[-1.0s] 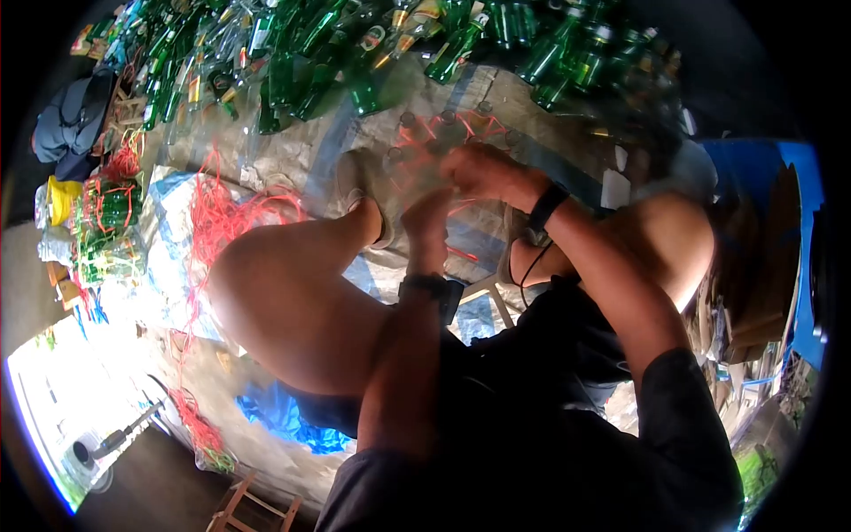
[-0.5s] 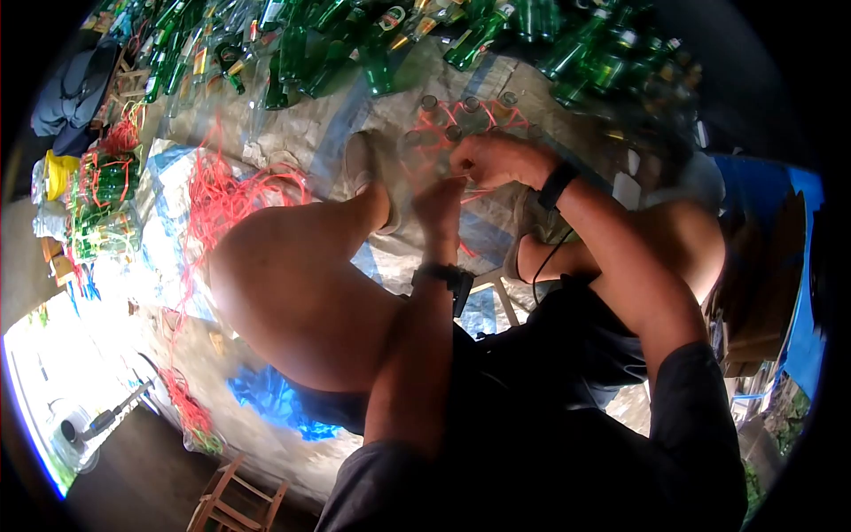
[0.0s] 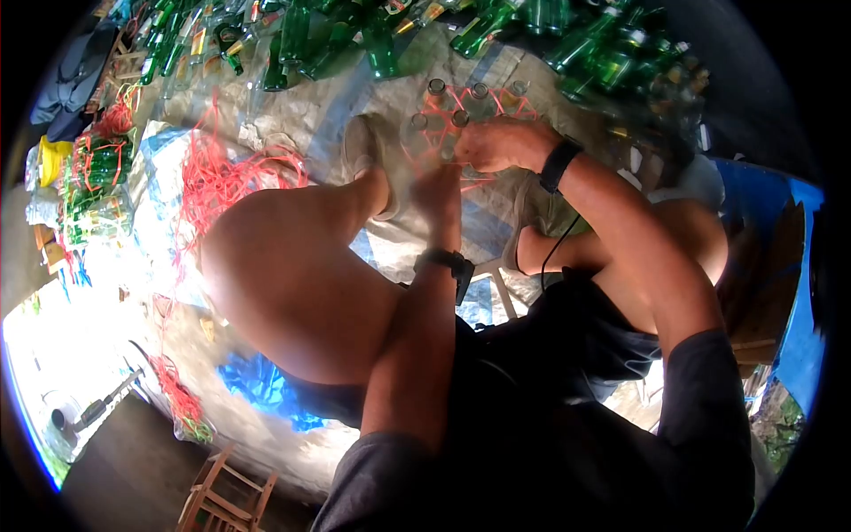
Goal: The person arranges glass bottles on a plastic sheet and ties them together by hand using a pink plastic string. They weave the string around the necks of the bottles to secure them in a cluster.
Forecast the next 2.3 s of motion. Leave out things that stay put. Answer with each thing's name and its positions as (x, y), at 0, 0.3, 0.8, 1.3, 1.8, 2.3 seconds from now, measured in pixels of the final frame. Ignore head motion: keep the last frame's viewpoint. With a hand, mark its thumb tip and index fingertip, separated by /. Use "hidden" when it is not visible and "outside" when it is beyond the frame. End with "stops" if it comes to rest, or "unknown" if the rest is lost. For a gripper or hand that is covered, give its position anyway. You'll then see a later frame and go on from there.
pink plastic tying string: (461, 168) (463, 167) (458, 157) (472, 146) (469, 131) (464, 130)
left hand: (454, 159)/(452, 171) (455, 157)/(453, 171) (460, 151)/(460, 170) (460, 156)/(462, 170) (464, 160)/(465, 166) (464, 160)/(469, 163)
right hand: (480, 154)/(477, 157) (482, 157)/(478, 155) (487, 146)/(479, 139) (494, 126)/(492, 117) (476, 99)/(476, 94) (459, 98)/(463, 98)

